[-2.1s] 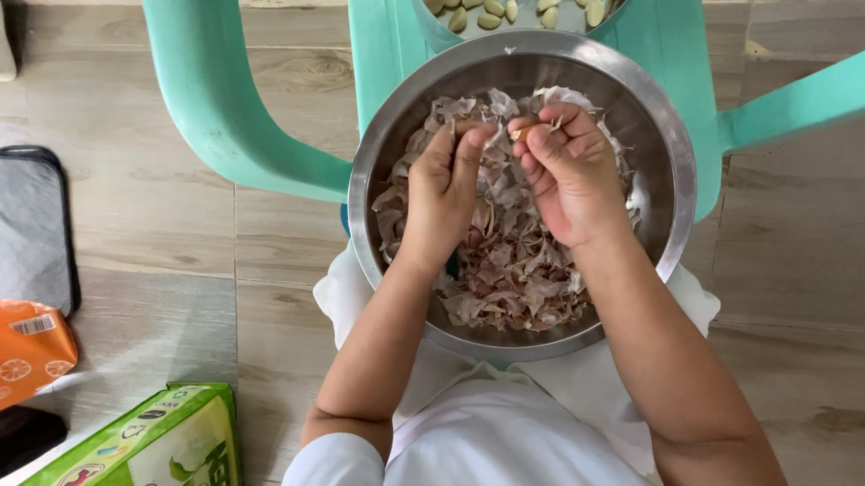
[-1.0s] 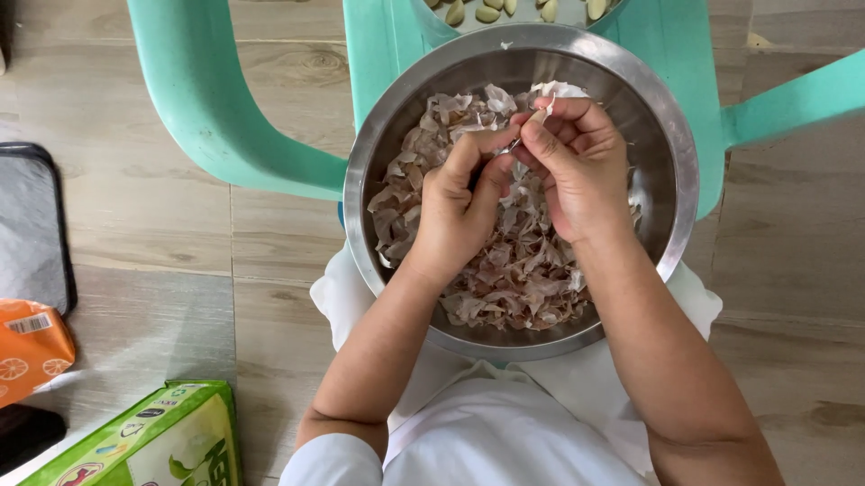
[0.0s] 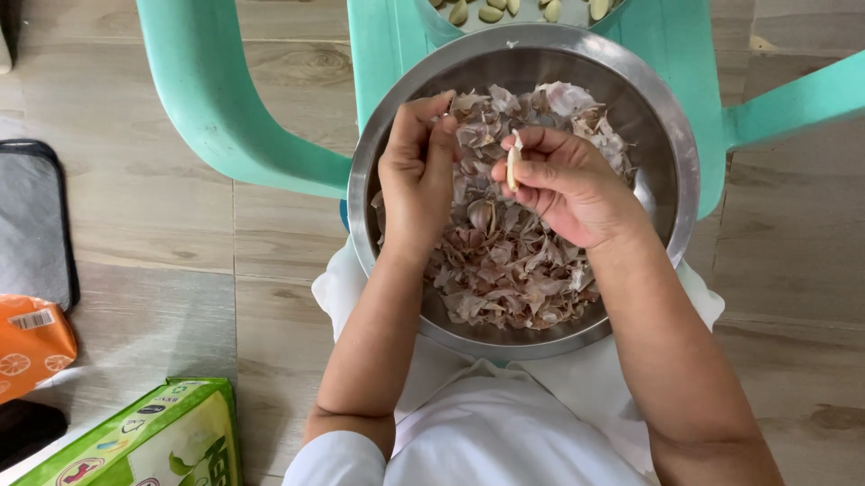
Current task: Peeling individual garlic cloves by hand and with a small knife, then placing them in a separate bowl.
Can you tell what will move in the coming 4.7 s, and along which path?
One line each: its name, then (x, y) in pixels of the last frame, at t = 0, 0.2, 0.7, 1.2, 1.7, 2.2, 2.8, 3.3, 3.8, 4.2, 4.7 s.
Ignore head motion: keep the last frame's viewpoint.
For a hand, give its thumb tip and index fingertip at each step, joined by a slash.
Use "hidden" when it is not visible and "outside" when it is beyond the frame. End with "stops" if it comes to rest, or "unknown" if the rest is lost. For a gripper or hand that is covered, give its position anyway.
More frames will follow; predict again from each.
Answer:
small knife with teal handle: (431, 155) (451, 160) (483, 175) (477, 171) (470, 171) (456, 163) (440, 156) (476, 171) (480, 174) (475, 176) (474, 220)
slender garlic clove: (514, 166) (526, 140) (535, 126) (532, 128) (530, 128) (517, 138) (513, 146) (539, 129) (538, 128) (537, 129) (537, 137)
left hand: (444, 120)/(453, 101) (472, 137)/(479, 115) (513, 162)/(514, 127) (507, 159)/(513, 129) (502, 150)/(513, 128) (482, 140)/(487, 115) (461, 127)/(466, 97) (506, 159)/(502, 116) (511, 158)/(518, 132) (507, 158)/(517, 141) (502, 162)/(514, 147)
right hand: (512, 171)/(505, 147) (535, 142)/(525, 118) (543, 128)/(544, 102) (533, 135)/(536, 112) (531, 135)/(532, 102) (514, 147)/(516, 113) (511, 152)/(508, 123) (533, 138)/(535, 111) (531, 133)/(540, 102) (532, 134)/(539, 103) (543, 138)/(536, 100)

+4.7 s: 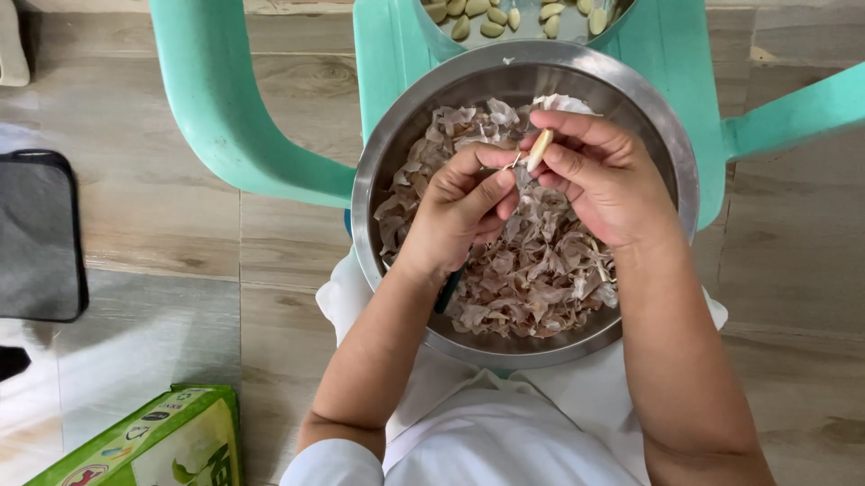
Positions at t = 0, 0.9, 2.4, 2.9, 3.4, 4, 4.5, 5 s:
small knife with teal handle: (477, 229) (506, 147) (473, 198) (496, 165) (499, 161) (497, 207) (500, 183) (499, 158)
slender garlic clove: (539, 149) (579, 116) (586, 114) (547, 126) (549, 129) (571, 114) (602, 102) (561, 113)
left hand: (505, 173)/(517, 159) (545, 131)/(555, 99) (485, 120)/(496, 95) (537, 151)/(540, 115) (535, 142)/(546, 123) (545, 166)/(565, 145) (539, 171)/(554, 151) (533, 145)/(536, 111)
right hand: (545, 149)/(538, 113) (567, 132)/(589, 89) (580, 123)/(592, 92) (543, 130)/(554, 98) (543, 127)/(551, 103) (582, 105)/(572, 84) (618, 93)/(601, 71) (583, 115)/(574, 97)

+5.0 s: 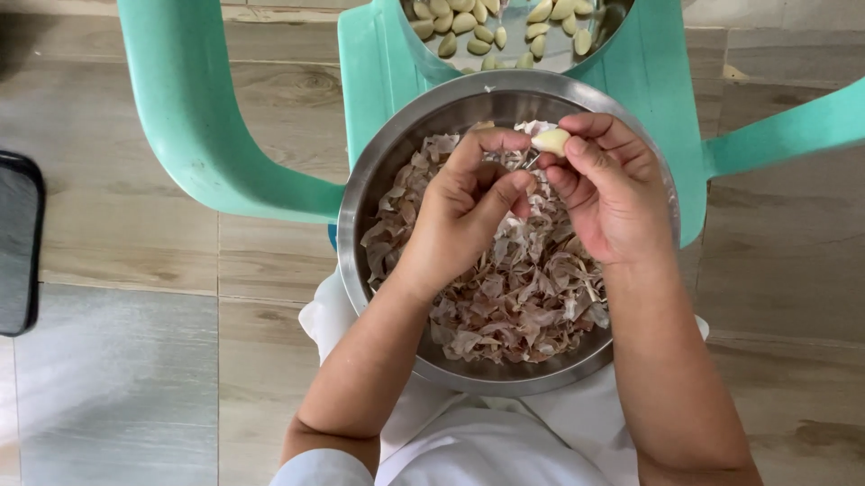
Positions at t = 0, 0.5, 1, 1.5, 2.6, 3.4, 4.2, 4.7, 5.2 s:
small knife with teal handle: (491, 189) (477, 181) (446, 208) (445, 207) (455, 220) (485, 180) (458, 219) (475, 200) (494, 178)
slender garlic clove: (551, 140) (536, 156) hidden hidden hidden hidden hidden hidden hidden
plump garlic clove: hidden hidden (470, 251) (467, 256) (513, 168) (502, 151) (517, 161) (540, 139) (542, 136)
left hand: (525, 176)/(528, 142) (517, 163)/(524, 139) (453, 138)/(452, 116) (455, 135)/(456, 116) (487, 150)/(498, 134) (497, 173)/(495, 124) (480, 155)/(498, 130) (498, 148)/(489, 114) (516, 166)/(522, 121)
right hand: (574, 144)/(565, 124) (546, 156)/(542, 130) (570, 110)/(600, 41) (478, 260)/(460, 262) (515, 163)/(513, 141) (495, 160)/(503, 124) (523, 158)/(517, 131) (549, 140)/(535, 111) (552, 135)/(542, 114)

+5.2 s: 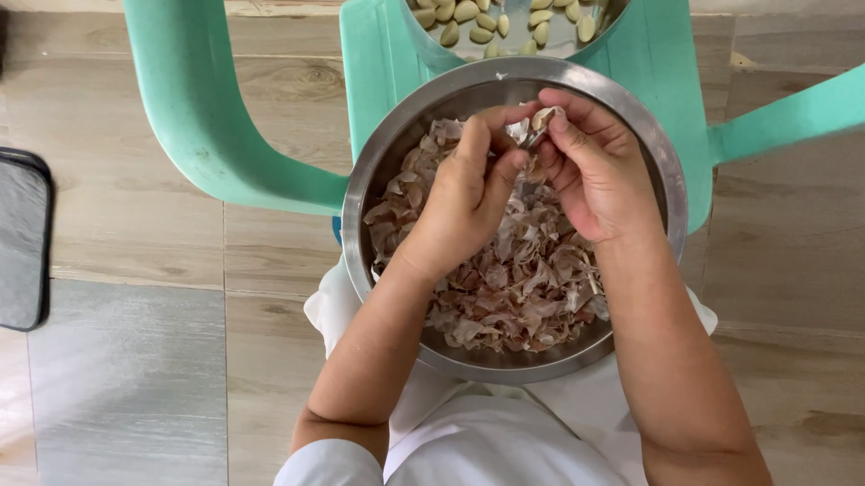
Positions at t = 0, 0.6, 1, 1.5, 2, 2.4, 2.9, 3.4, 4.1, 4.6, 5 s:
small knife with teal handle: (496, 165) (502, 161) (499, 159) (496, 155) (500, 155) (505, 166) (503, 164) (507, 163) (506, 162) (469, 191) (468, 141)
plump garlic clove: (543, 121) (538, 127) (534, 132) (524, 132) (530, 128) (539, 126) (536, 128) (537, 130) (534, 132) (529, 133) (530, 138)
left hand: (518, 152)/(524, 106) (529, 150)/(530, 109) (529, 151)/(526, 124) (522, 143)/(512, 133) (514, 151)/(527, 114) (524, 161)/(527, 125) (525, 157)/(533, 121) (526, 155)/(533, 120) (527, 158)/(530, 131) (509, 157)/(519, 131) (482, 136)/(491, 113)
right hand: (555, 122)/(544, 102) (548, 122)/(539, 106) (535, 128)/(530, 112) (529, 134)/(525, 117) (543, 125)/(541, 109) (551, 119)/(547, 109) (549, 122)/(544, 110) (545, 124)/(539, 112) (543, 127)/(536, 115) (533, 131)/(534, 115) (543, 133)/(530, 122)

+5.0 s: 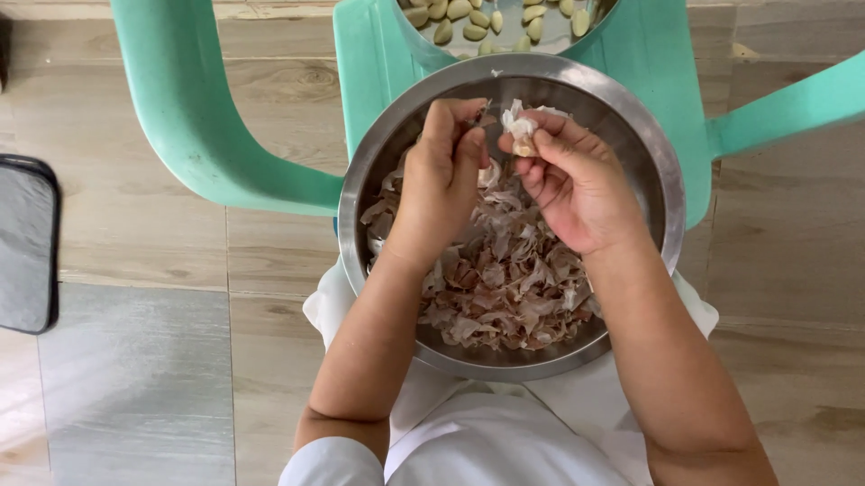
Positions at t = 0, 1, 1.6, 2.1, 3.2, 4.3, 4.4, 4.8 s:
small knife with teal handle: (459, 140) (491, 167) (505, 165) (497, 168) (470, 160) (474, 162) (481, 167) (487, 170)
plump garlic clove: (523, 136) (545, 124) (542, 124) (538, 126) (529, 141) (555, 124) (552, 123) (542, 129)
left hand: (474, 135)/(482, 112) (513, 169)/(531, 125) (516, 170)/(533, 142) (511, 165)/(533, 148) (494, 142)/(511, 117) (503, 155)/(505, 124) (513, 161)/(514, 117) (515, 161)/(531, 122)
right hand: (535, 131)/(523, 120) (552, 130)/(542, 101) (551, 129)/(535, 109) (552, 128)/(535, 109) (522, 162)/(525, 112) (545, 141)/(561, 101) (541, 140)/(560, 111) (534, 147)/(547, 111)

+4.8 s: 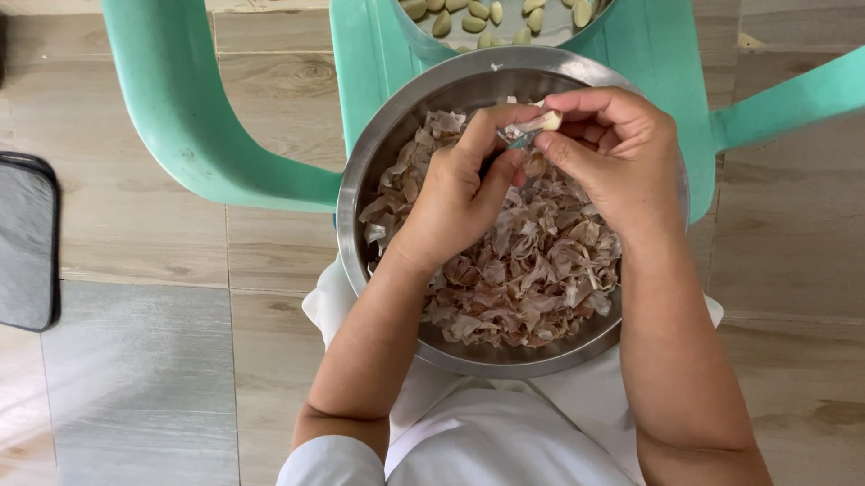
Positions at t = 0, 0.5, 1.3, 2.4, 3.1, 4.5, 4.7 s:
small knife with teal handle: (487, 165) (486, 165) (471, 215) (466, 207) (497, 174) (452, 201) (473, 155)
plump garlic clove: (543, 123) (544, 125) (541, 123) (561, 115) (547, 124) stops
left hand: (515, 156)/(531, 115) (511, 152)/(530, 118) (514, 150)/(526, 127) (468, 123)/(468, 93) (530, 166)/(530, 126) (464, 124)/(461, 102) (502, 147)/(510, 118)
right hand: (535, 141)/(549, 104) (529, 140)/(547, 105) (536, 134)/(541, 101) (547, 122)/(569, 100) (541, 127)/(544, 108) (535, 127)/(560, 100) (536, 129)/(548, 101)

